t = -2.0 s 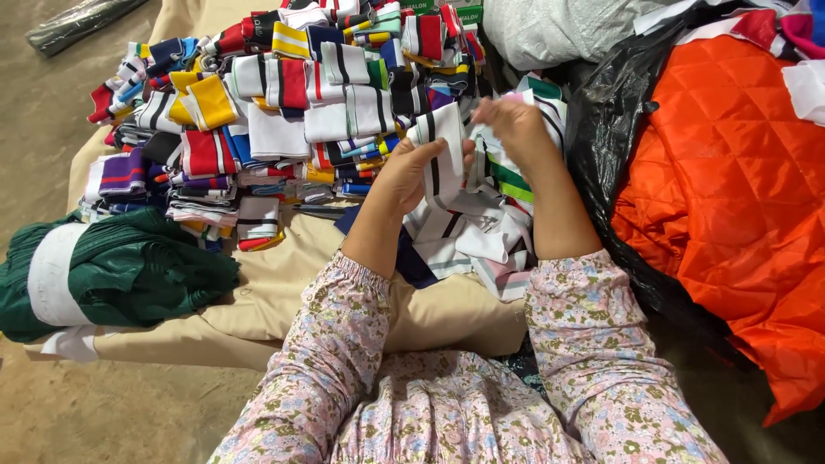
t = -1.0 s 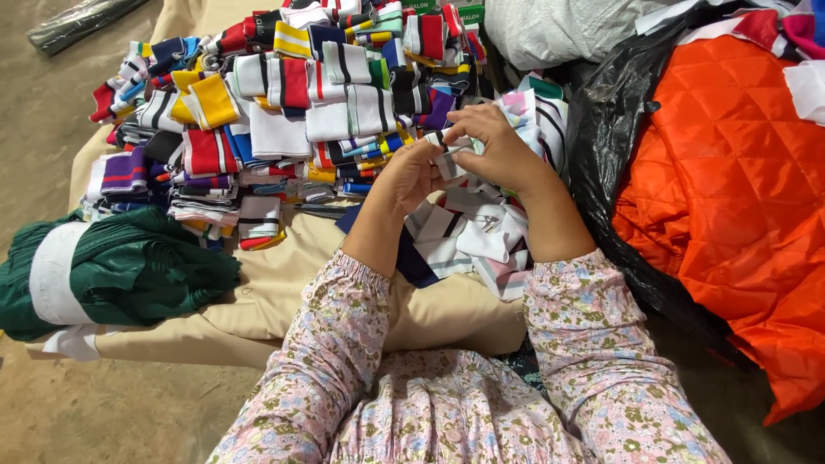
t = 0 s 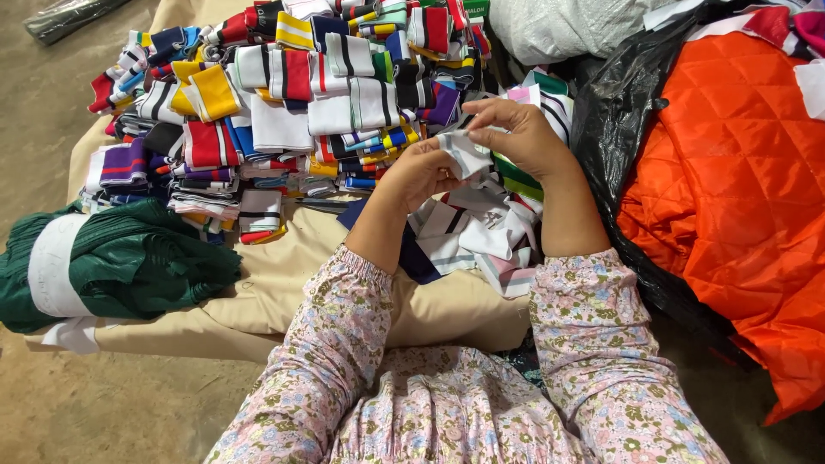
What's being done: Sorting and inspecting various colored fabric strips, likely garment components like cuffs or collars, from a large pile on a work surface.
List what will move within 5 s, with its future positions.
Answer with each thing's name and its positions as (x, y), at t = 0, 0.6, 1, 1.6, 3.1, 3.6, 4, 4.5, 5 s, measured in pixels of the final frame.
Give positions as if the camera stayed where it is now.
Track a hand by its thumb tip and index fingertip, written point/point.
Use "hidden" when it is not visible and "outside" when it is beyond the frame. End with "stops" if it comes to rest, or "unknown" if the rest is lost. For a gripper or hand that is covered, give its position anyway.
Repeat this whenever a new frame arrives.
white fabric strip with black stripe: (464, 153) (459, 152) (448, 140) (447, 149) (486, 147) (470, 162) (465, 157) (469, 164) (485, 158)
left hand: (460, 166)/(472, 145) (441, 165)/(457, 144) (442, 145)/(453, 131) (439, 137)/(449, 138) (460, 195)/(461, 193) (473, 137)/(477, 140) (467, 124)/(464, 97) (476, 137)/(468, 103) (483, 152)/(489, 154)
right hand: (466, 140)/(468, 131) (471, 174)/(458, 159) (461, 160)/(458, 151) (462, 159)/(459, 147) (557, 69)/(560, 70) (501, 93)/(496, 92) (505, 88)/(487, 130) (489, 110)/(496, 105) (512, 88)/(517, 82)

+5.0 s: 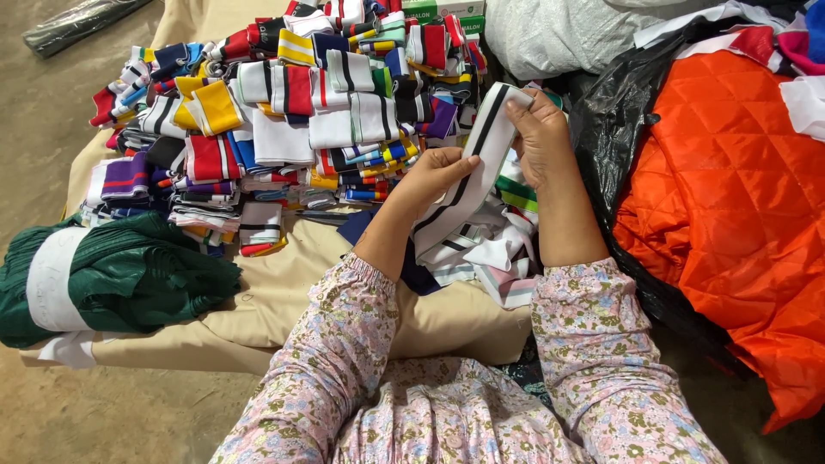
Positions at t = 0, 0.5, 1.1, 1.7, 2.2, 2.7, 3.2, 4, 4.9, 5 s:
white fabric strip with black stripe: (480, 168) (486, 161) (484, 140) (448, 145) (429, 153) (453, 158) (454, 168) (488, 157) (470, 154) (466, 153)
left hand: (477, 162)/(484, 164) (480, 167)/(485, 174) (467, 159)/(473, 168) (427, 133)/(434, 139) (411, 121)/(422, 105) (443, 135)/(457, 117) (435, 131)/(447, 119) (484, 177)/(468, 188) (479, 156)/(479, 126) (480, 157)/(485, 149)
right hand: (505, 101)/(509, 94) (513, 94)/(514, 83) (528, 88)/(529, 79) (513, 143)/(509, 126) (485, 197)/(462, 187) (465, 127)/(467, 123) (465, 135)/(468, 100) (505, 96)/(506, 96) (480, 115)/(481, 114) (472, 120)/(472, 114)

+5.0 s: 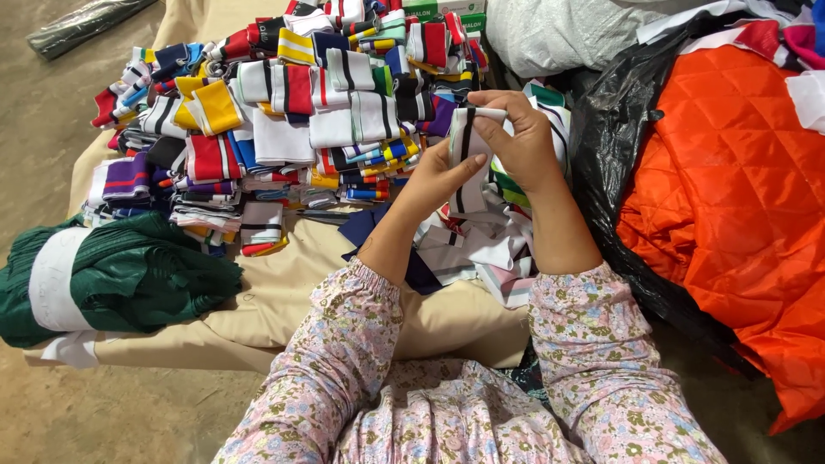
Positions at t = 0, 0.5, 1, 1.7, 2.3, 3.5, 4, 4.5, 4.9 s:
white fabric strip with black stripe: (469, 152) (471, 154) (453, 164) (459, 155) (467, 148) (457, 139) stops
left hand: (484, 156)/(488, 148) (469, 142)/(477, 158) (427, 122)/(450, 129) (460, 131)/(466, 121) (464, 154)/(465, 168) (455, 153)/(437, 97) (454, 146)/(456, 140) (452, 145)/(455, 137) (453, 153)/(455, 142)
right hand: (475, 119)/(475, 114) (481, 111)/(483, 108) (460, 140)/(453, 130) (460, 138)/(458, 129) (474, 122)/(475, 127) (451, 142)/(452, 135) (459, 142)/(460, 132) stops

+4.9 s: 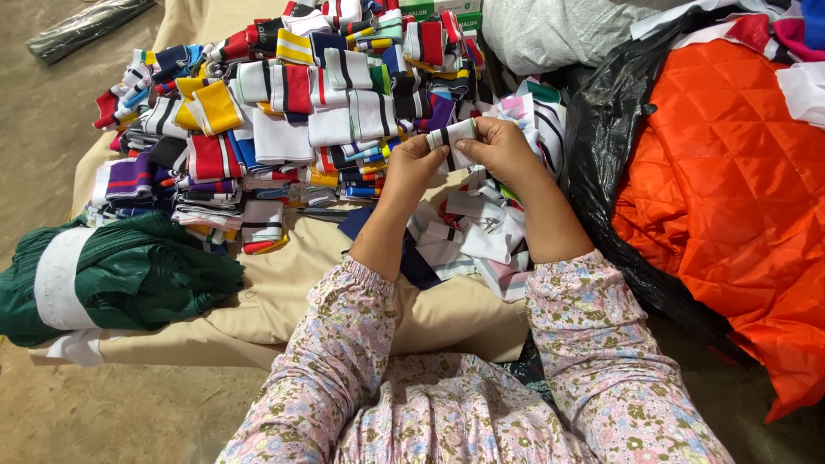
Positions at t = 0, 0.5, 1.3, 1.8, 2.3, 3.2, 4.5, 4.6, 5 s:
white fabric strip with black stripe: (454, 139) (381, 163) (266, 203) (270, 205) (264, 199) (266, 215) stops
white fabric strip with green stripe: hidden hidden hidden hidden hidden (488, 142) (464, 157) (452, 146) (468, 121)
left hand: (450, 152)/(452, 142) (374, 173)/(370, 169) (257, 202)/(250, 176) (259, 209)/(249, 187) (287, 231)/(287, 203) (262, 241)/(264, 214) (461, 140)/(463, 140) (437, 131)/(441, 136) (428, 131)/(435, 147)
right hand: (455, 146)/(453, 135) (450, 144)/(449, 136) (444, 147)/(442, 141) (442, 151)/(440, 145) (445, 154)/(441, 148) (494, 113)/(488, 110) (457, 134)/(453, 125) (451, 152)/(448, 147) (509, 119)/(498, 111)

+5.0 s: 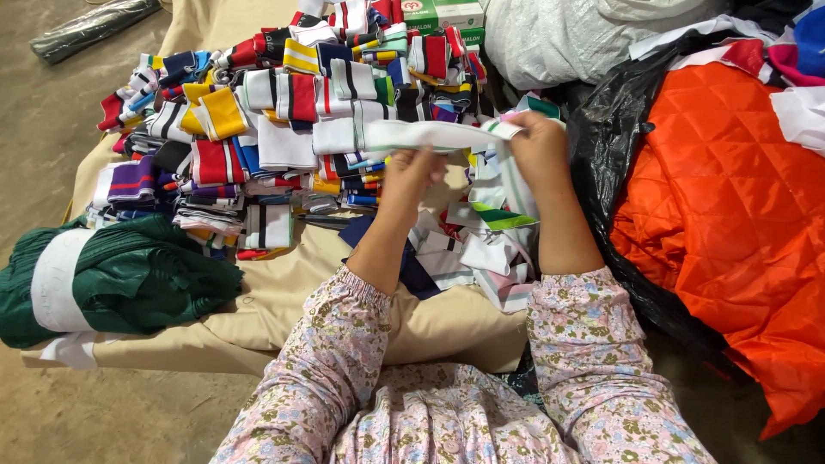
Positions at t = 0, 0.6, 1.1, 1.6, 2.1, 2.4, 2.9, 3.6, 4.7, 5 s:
white fabric strip with green stripe: (470, 137) (452, 147) (429, 142) (431, 135) (448, 157) (457, 154) (452, 151) (440, 175) (477, 154) (484, 145)
left hand: (431, 145)/(438, 161) (451, 147)/(475, 148) (399, 123)/(407, 112) (428, 136)/(436, 129) (439, 140)/(446, 139) (448, 147)/(454, 140) (453, 163)/(468, 148) (426, 146)/(432, 143) (472, 186)/(479, 188) (463, 179)/(467, 176)
right hand: (510, 136)/(500, 127) (459, 156)/(444, 123) (447, 158)/(438, 162) (437, 157)/(440, 155) (437, 145)/(439, 142) (451, 128)/(452, 134) (459, 117)/(458, 112) (453, 137)/(454, 151) (513, 87)/(516, 113) (546, 78)/(540, 88)

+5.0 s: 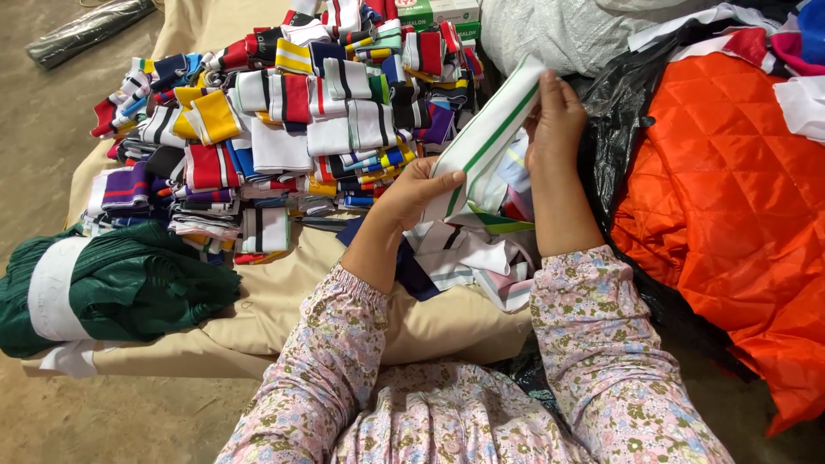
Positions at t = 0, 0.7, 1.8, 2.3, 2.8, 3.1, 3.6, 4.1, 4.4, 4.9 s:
white fabric strip with green stripe: (483, 142) (439, 179) (443, 179) (446, 166) (443, 165) (430, 164) (434, 174) (452, 155) (436, 158) (452, 148)
left hand: (461, 177)/(466, 174) (452, 152)/(447, 158) (441, 157)/(437, 159) (419, 163)/(431, 144) (430, 141)/(442, 135) (422, 140)/(423, 131) (437, 149)/(443, 155) (448, 146)/(457, 136) (415, 146)/(419, 126) (455, 162)/(463, 149)
right hand: (546, 72)/(539, 82) (447, 164)/(446, 154) (457, 174)/(432, 148) (455, 138)/(454, 143) (454, 149)/(457, 165) (451, 157)/(452, 163) (439, 186)/(434, 182) (453, 120)/(447, 120) (456, 135)/(449, 134) (454, 113)/(450, 110)

